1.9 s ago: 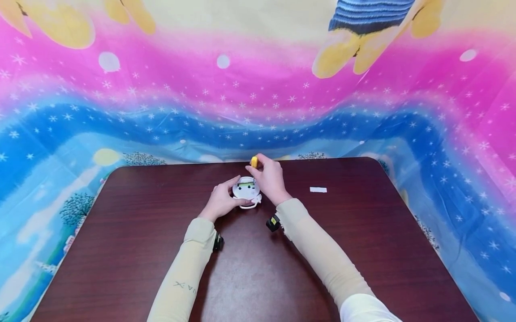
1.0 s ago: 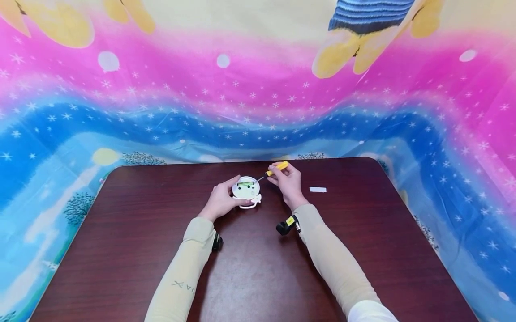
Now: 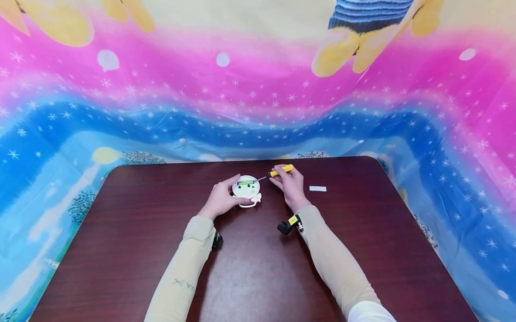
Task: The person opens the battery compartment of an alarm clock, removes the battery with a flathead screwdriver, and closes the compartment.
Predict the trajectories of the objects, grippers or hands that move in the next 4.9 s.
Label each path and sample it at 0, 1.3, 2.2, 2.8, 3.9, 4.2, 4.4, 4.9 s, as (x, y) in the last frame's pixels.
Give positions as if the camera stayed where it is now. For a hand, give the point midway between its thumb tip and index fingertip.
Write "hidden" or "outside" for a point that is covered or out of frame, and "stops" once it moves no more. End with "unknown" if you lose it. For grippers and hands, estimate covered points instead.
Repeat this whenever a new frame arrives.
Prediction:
yellow-handled flathead screwdriver: (275, 173) (275, 174) (281, 170) (287, 170) (290, 178) (288, 182) (289, 186) (285, 191)
right hand: (278, 166) (280, 168) (290, 164) (294, 163) (293, 167) (292, 172) (291, 175) (286, 181)

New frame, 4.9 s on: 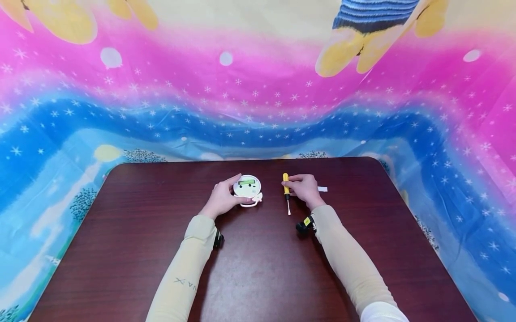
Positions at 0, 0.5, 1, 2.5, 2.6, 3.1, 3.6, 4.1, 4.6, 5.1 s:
right hand: (287, 180) (279, 183) (280, 184) (284, 172) (283, 171) (277, 170) (270, 170) (262, 175) (257, 181) (254, 186)

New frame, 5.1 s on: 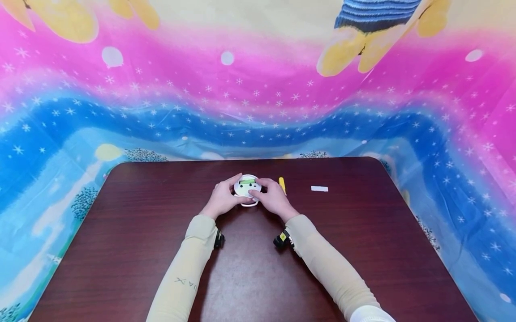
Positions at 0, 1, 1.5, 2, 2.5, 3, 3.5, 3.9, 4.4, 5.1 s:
right hand: (255, 185) (253, 183) (251, 181) (251, 178) (250, 176) (251, 176) (252, 176) (252, 176) (259, 172) (261, 169)

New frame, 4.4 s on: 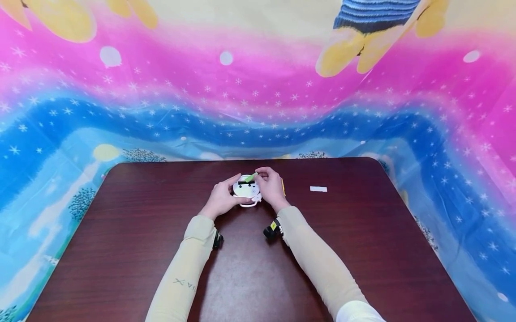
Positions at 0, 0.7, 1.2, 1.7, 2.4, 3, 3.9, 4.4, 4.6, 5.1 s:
green battery: (250, 178) (255, 175) (260, 175) (266, 175) (274, 175) (284, 177) (291, 183) (290, 189) stops
right hand: (258, 172) (260, 169) (265, 168) (269, 167) (278, 168) (287, 170) (293, 176) (291, 182) stops

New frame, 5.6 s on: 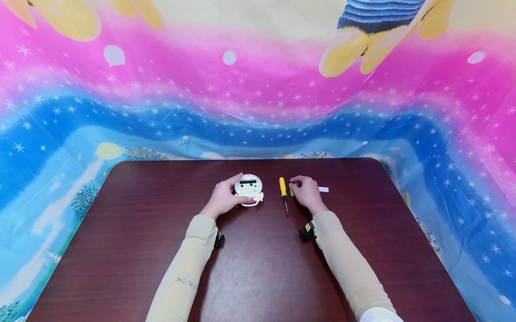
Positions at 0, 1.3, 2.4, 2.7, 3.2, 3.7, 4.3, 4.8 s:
white battery cover: (322, 189) (322, 189) (322, 189) (319, 189) (318, 188) (317, 187) (314, 186) (306, 185)
right hand: (292, 183) (311, 171) (325, 183) (324, 187) (324, 189) (323, 188) (320, 185) (311, 184)

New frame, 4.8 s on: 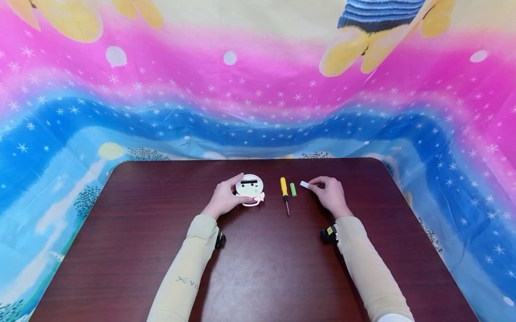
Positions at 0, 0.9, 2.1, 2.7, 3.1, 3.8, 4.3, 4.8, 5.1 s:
white battery cover: (306, 185) (279, 175) (256, 174) (250, 178) stops
right hand: (313, 184) (284, 176) (262, 173) (255, 176) stops

